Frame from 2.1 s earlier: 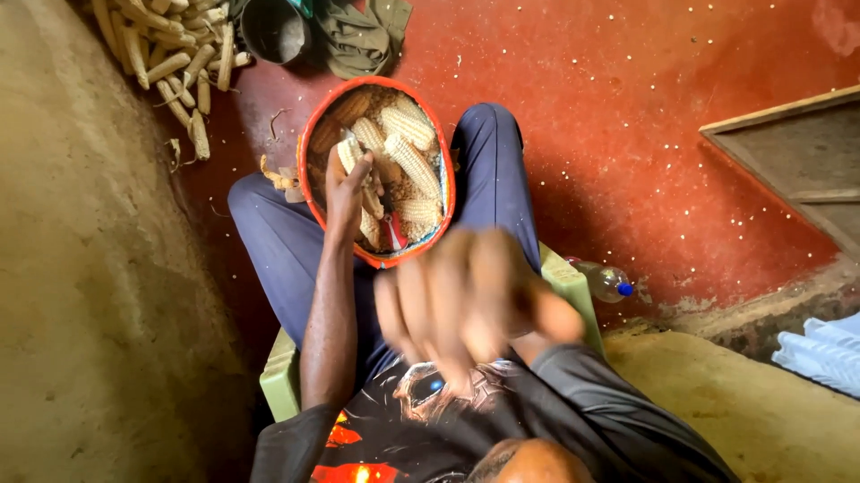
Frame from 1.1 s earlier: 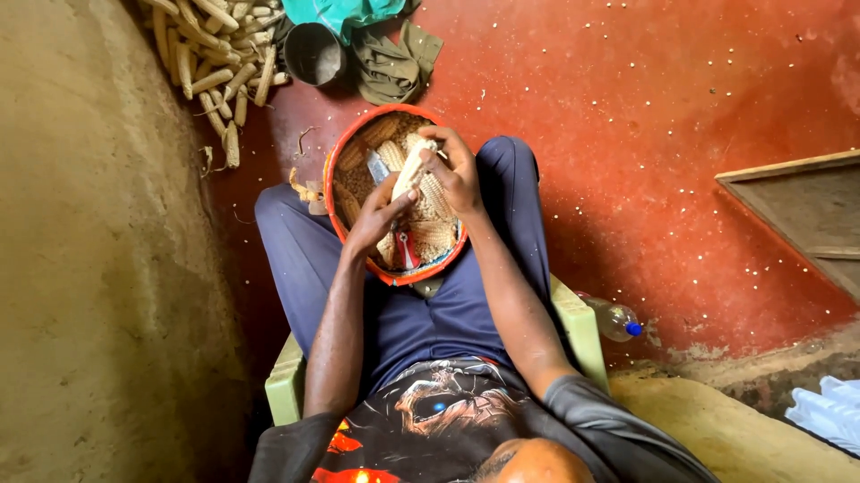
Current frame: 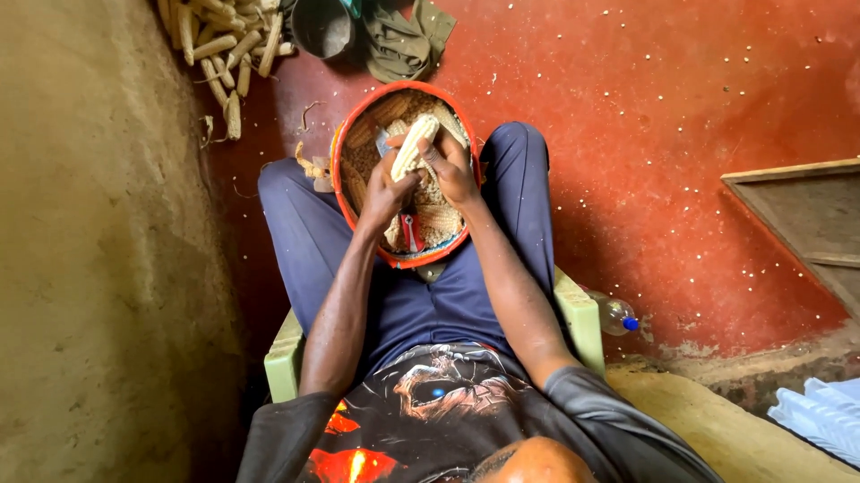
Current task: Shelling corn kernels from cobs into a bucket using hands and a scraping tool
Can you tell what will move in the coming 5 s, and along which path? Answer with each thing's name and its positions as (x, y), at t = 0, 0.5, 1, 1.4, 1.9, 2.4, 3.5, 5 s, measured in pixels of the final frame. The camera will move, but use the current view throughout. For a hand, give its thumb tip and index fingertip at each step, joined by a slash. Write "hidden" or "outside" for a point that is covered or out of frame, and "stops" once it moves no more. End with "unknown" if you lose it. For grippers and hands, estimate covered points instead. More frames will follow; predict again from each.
pale corn cob: (414, 148) (426, 142) (432, 141) (430, 140) (427, 140) (424, 143) (416, 154) (405, 163)
right hand: (415, 141)/(413, 119) (439, 133)/(431, 114) (449, 126)/(430, 117) (447, 129)/(430, 117) (438, 134)/(429, 116) (430, 138)/(422, 118) (432, 136)/(419, 113) (411, 139)/(397, 129)

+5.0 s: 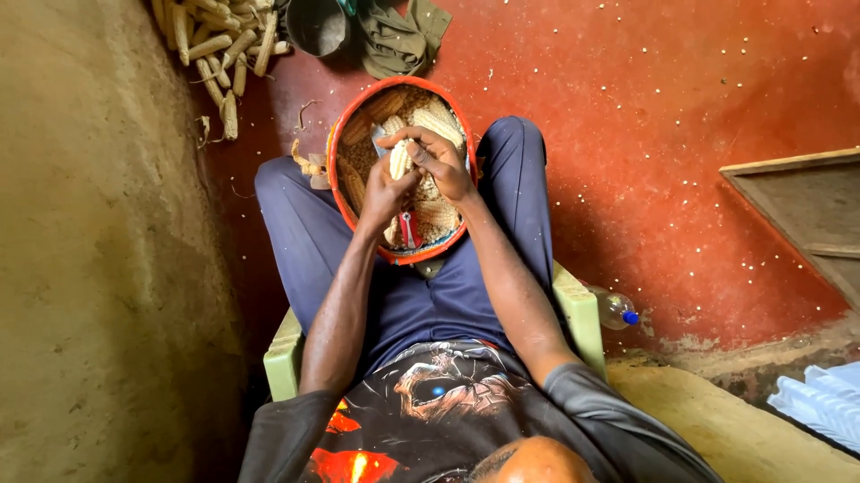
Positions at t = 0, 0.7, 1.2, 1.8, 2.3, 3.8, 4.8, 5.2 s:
left hand: (426, 168)/(417, 167) (416, 162)/(412, 159) (393, 141)/(401, 144) (414, 152)/(412, 157) (411, 152)/(414, 152) (407, 154)/(402, 142) (417, 160)/(415, 161) (419, 161)/(410, 165)
right hand: (406, 135)/(392, 126) (407, 138)/(384, 140) (421, 126)/(400, 125) (421, 125)/(402, 128) (421, 126)/(401, 129) (421, 126)/(404, 128) (414, 134)/(396, 126) (410, 137)/(394, 126)

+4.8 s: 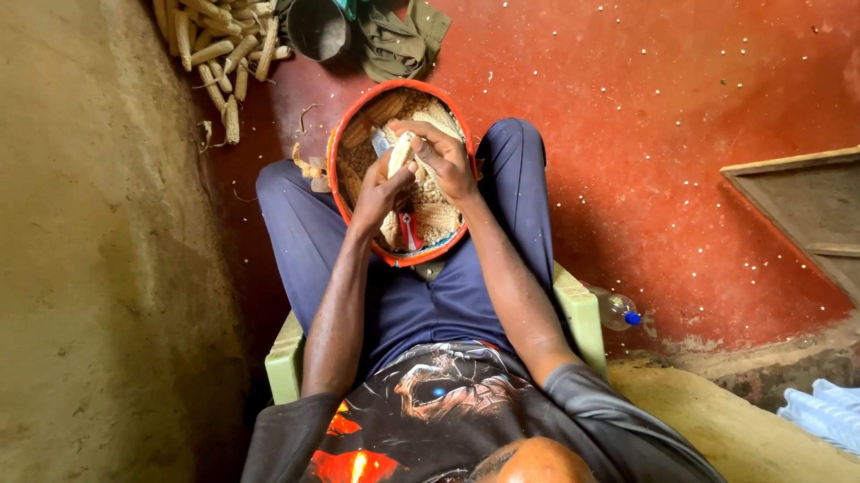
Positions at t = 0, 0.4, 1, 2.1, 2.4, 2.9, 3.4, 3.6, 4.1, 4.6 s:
pale corn cob: (400, 157) (398, 157) (396, 157) (403, 154) (414, 150) (410, 152) (409, 149) (408, 150) (413, 146) (419, 143)
right hand: (413, 136)/(395, 128) (408, 139)/(393, 129) (408, 142)/(395, 126) (417, 135)/(402, 120) (433, 125)/(416, 114) (428, 129)/(407, 117) (423, 142)/(413, 111) (418, 149)/(414, 116) (424, 137)/(422, 108) (434, 134)/(432, 105)

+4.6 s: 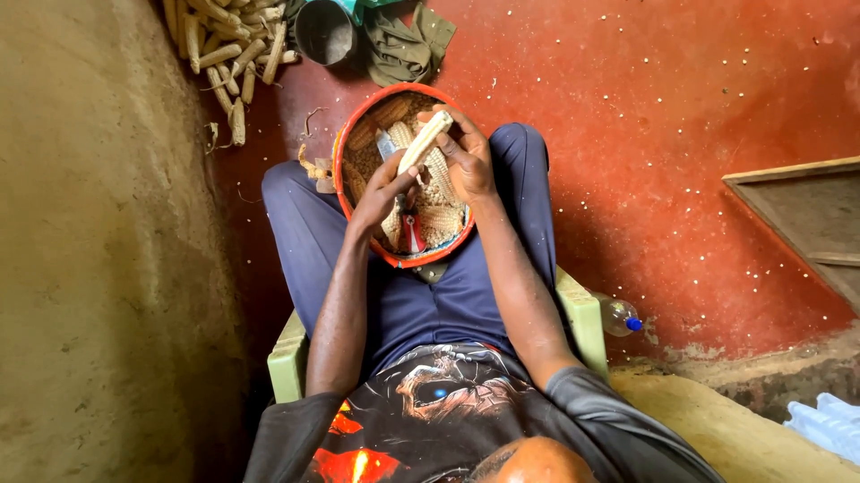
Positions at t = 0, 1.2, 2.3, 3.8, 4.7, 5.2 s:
pale corn cob: (423, 144) (433, 142) (431, 141) (405, 156) (404, 160) (403, 163)
left hand: (418, 170)/(427, 155) (420, 172)/(432, 163) (424, 172)/(430, 171) (417, 163)/(419, 166) stops
right hand: (438, 135)/(437, 107) (451, 130)/(451, 101) (451, 131)/(450, 102) (411, 149)/(398, 128) (414, 140)/(396, 130) (411, 140)/(391, 136)

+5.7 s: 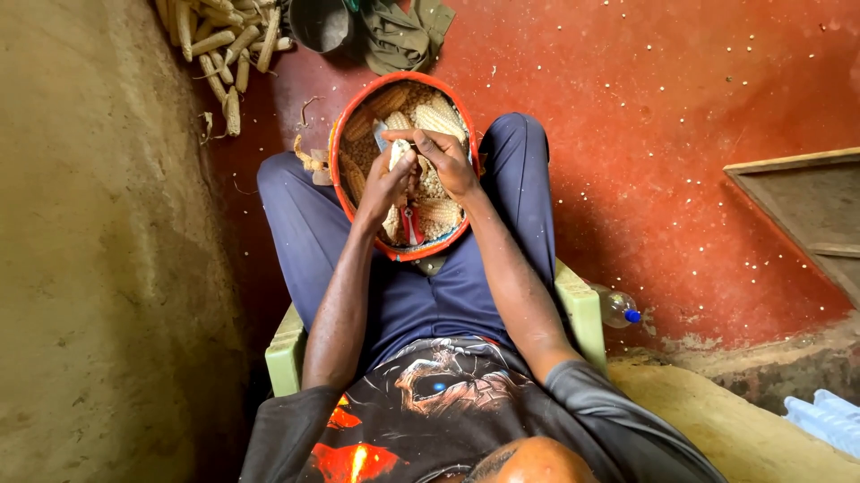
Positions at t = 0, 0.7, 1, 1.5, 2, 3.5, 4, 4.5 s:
pale corn cob: (399, 156) (400, 154) (392, 155) (405, 155) (405, 153) (435, 135) stops
left hand: (413, 151)/(415, 161) (409, 147)/(413, 160) (412, 151)/(409, 155) (420, 158)/(420, 142) (427, 163)/(424, 156) (420, 166)/(431, 160) stops
right hand: (411, 128)/(390, 125) (412, 125)/(390, 129) (412, 126)/(391, 125) (408, 134)/(397, 126) (410, 136)/(399, 126) (448, 121)/(438, 109) stops

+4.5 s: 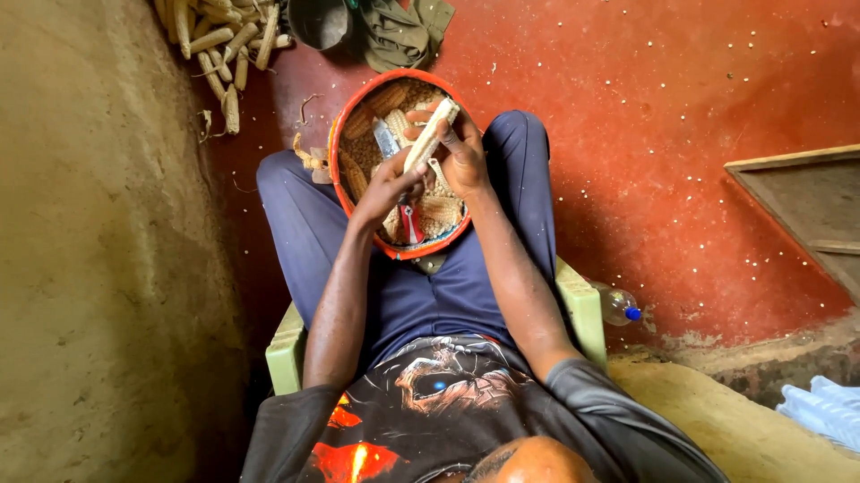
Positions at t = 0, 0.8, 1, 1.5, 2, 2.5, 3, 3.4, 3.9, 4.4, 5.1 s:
left hand: (426, 164)/(433, 157) (436, 172)/(433, 168) (415, 162)/(428, 154) (414, 154)/(430, 156) (395, 140)/(417, 154) (399, 142)/(414, 142) (390, 140)/(399, 144) (395, 143)/(405, 139) (394, 143)/(405, 139) (387, 141)/(401, 141) (399, 156)/(410, 151)
right hand: (442, 120)/(432, 107) (433, 127)/(421, 113) (453, 114)/(437, 102) (452, 116)/(443, 103) (430, 126)/(432, 109) (444, 122)/(444, 106) (415, 143)/(420, 119) (431, 131)/(432, 115) (432, 130)/(433, 112) (415, 138)/(422, 117) (419, 142)/(424, 120)

